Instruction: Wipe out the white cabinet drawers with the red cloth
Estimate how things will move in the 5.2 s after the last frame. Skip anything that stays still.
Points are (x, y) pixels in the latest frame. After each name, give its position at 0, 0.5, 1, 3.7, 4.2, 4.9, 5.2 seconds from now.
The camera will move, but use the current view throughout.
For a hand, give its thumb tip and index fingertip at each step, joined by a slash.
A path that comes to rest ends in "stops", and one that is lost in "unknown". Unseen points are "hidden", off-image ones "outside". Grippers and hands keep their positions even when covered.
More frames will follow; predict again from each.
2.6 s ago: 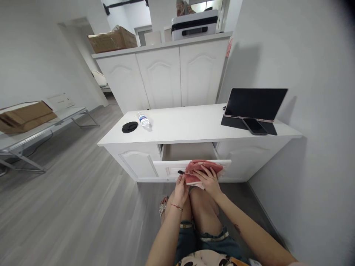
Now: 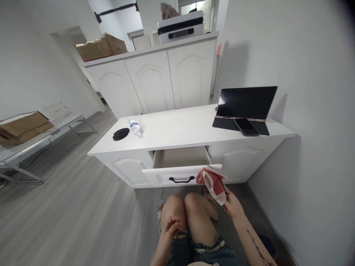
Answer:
red and white cloth: (214, 184) (216, 193) (211, 186) (224, 198) (196, 185) (206, 185) hidden
white drawer with black handle: (182, 176) (182, 175) (181, 167) (180, 157) stops
left hand: (178, 221)/(178, 221) (181, 183)/(179, 183) (181, 169)/(179, 171) unknown
right hand: (224, 190)/(220, 181) (221, 200)/(220, 187) (217, 189)/(215, 180) (235, 198)/(228, 190) (198, 179)/(195, 180) (208, 180)/(209, 181) unknown

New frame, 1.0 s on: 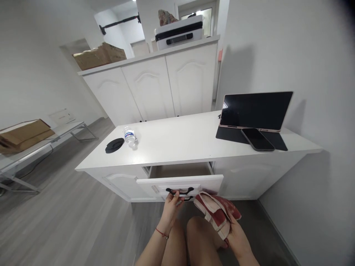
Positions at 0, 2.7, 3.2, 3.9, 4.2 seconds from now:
red and white cloth: (217, 212) (236, 251) (198, 210) (210, 210) hidden
white drawer with black handle: (180, 186) (179, 173) stops
white drawer with black handle: hidden (179, 195) (179, 195) (181, 188) (181, 187)
right hand: (225, 218)/(222, 204) (253, 256)/(242, 239) (200, 204)/(196, 205) (213, 202)/(213, 204) unknown

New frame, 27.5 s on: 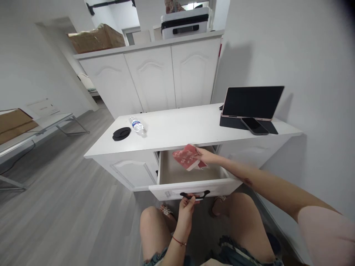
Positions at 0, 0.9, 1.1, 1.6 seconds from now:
red and white cloth: (189, 157) (211, 167) (202, 168) (165, 176)
white drawer with black handle: (195, 189) (189, 176) (186, 175) hidden
left hand: (195, 196)/(194, 196) (191, 181)/(190, 182) (192, 181)/(191, 183) unknown
right hand: (192, 156)/(189, 152) (207, 176)/(202, 169) (196, 179)/(191, 172) (166, 189)/(158, 186)

